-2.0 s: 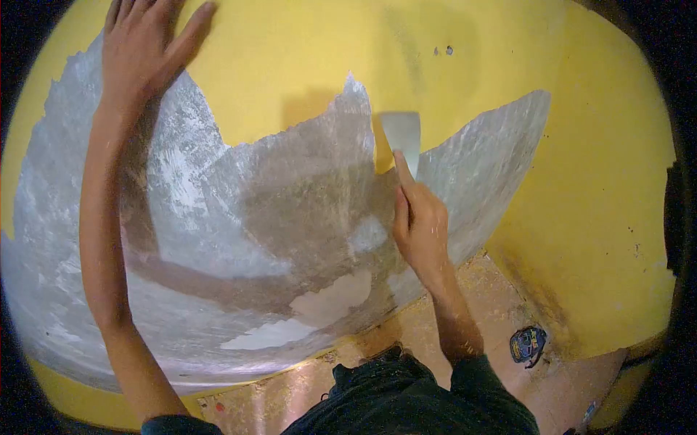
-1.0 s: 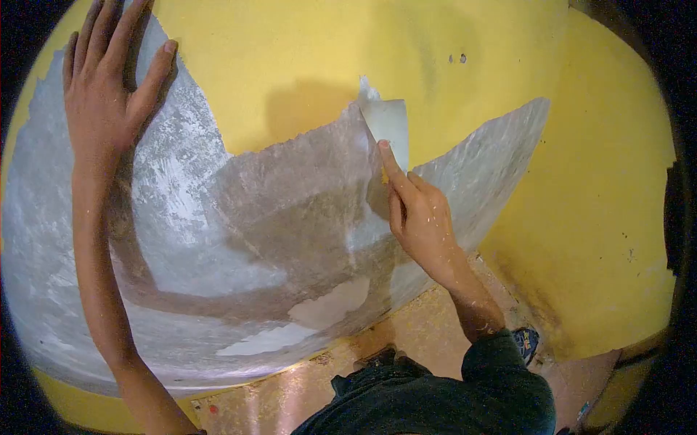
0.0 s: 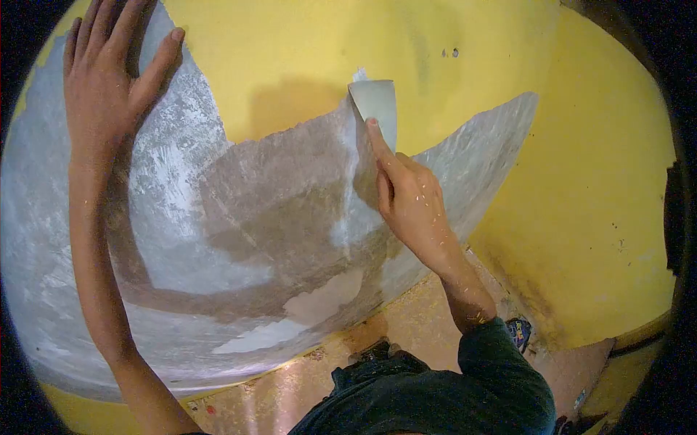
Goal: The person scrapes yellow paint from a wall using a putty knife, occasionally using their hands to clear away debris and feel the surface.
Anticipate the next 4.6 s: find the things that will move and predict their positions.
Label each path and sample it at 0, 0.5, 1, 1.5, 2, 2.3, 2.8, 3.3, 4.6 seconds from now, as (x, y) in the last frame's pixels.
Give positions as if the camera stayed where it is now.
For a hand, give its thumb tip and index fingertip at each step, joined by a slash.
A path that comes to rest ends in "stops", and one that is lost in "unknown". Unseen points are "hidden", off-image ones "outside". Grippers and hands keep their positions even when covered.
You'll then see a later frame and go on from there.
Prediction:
metal putty knife: (378, 122) (378, 110) (382, 121) (384, 129) (376, 115) (374, 119) (370, 118) (369, 152) (430, 164)
left hand: (171, 34)/outside (168, 34)/outside (164, 38)/outside (177, 31)/outside (177, 34)/outside (161, 41)/outside (161, 38)/outside (169, 36)/outside (293, 27)/outside
right hand: (382, 181)/(374, 125) (381, 168)/(376, 112) (386, 168)/(376, 113) (390, 162)/(379, 109) (381, 178)/(372, 123) (379, 180)/(369, 125) (375, 177)/(366, 120) (376, 194)/(365, 141) (422, 200)/(427, 160)

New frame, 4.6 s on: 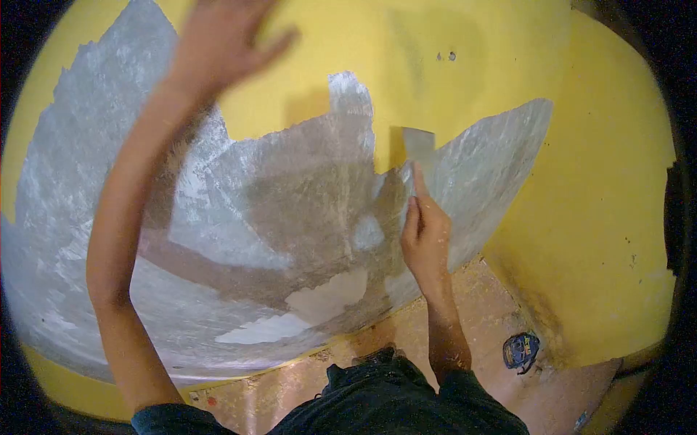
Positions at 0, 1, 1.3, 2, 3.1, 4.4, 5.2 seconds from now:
metal putty knife: (419, 164) (356, 134) (353, 121) (362, 118) (346, 108) (342, 146) (339, 106)
left hand: (285, 39)/outside (200, 8)/outside (200, 12)/outside (199, 18)/outside unknown
right hand: (412, 200)/(416, 161) (360, 188)/(349, 139) (355, 182)/(347, 128) (365, 168)/(354, 119) (353, 160)/(341, 111) (346, 202)/(337, 148) (344, 174)/(332, 117)

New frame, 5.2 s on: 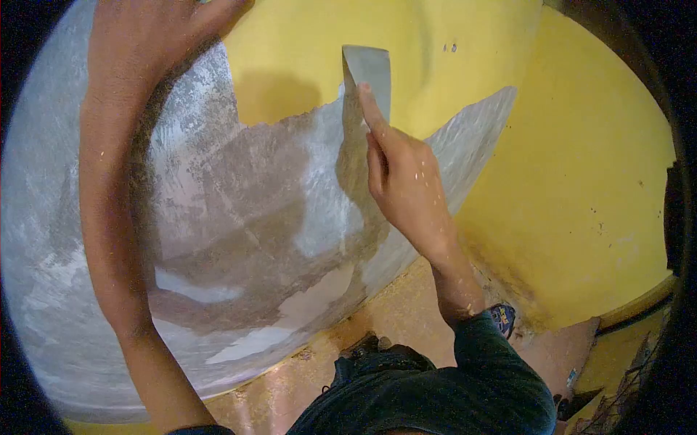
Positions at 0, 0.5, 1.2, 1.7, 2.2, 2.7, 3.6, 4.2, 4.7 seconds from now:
metal putty knife: (370, 89) (368, 119) (365, 130) (372, 132) (370, 115) (370, 114) (434, 161) (364, 138) (362, 141)
right hand: (371, 165)/(366, 101) (375, 178)/(365, 119) (372, 173)/(362, 114) (380, 174)/(368, 116) (372, 168)/(365, 105) (374, 164)/(361, 106) (429, 200)/(430, 157) (362, 190)/(361, 134) (364, 186)/(356, 134)

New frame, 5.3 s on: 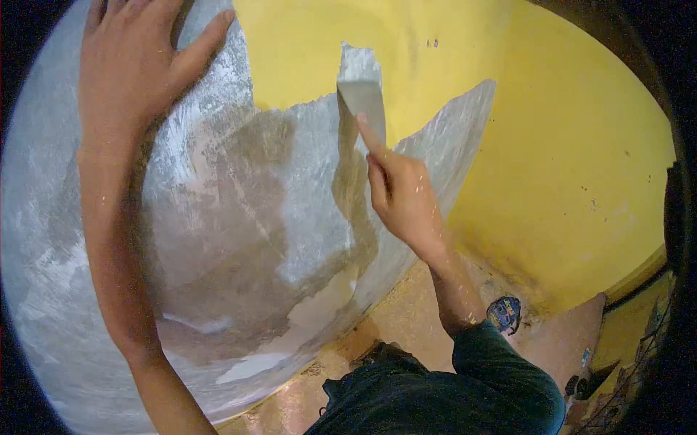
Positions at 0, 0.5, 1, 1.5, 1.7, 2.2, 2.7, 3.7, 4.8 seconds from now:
metal putty knife: (365, 119) (360, 121) (363, 111) (362, 89) (359, 102) (361, 105) (362, 88) (352, 141) (355, 104)
left hand: (200, 16)/outside (200, 17)/outside (205, 19)/outside (203, 21)/outside (205, 22)/outside (210, 24)/outside (206, 32)/outside (202, 33)/outside unknown
right hand: (372, 170)/(359, 122) (366, 160)/(353, 110) (371, 152)/(358, 103) (367, 140)/(356, 87) (364, 140)/(354, 88) (370, 142)/(356, 89) (370, 140)/(356, 88) (360, 178)/(348, 125) (359, 158)/(349, 99)

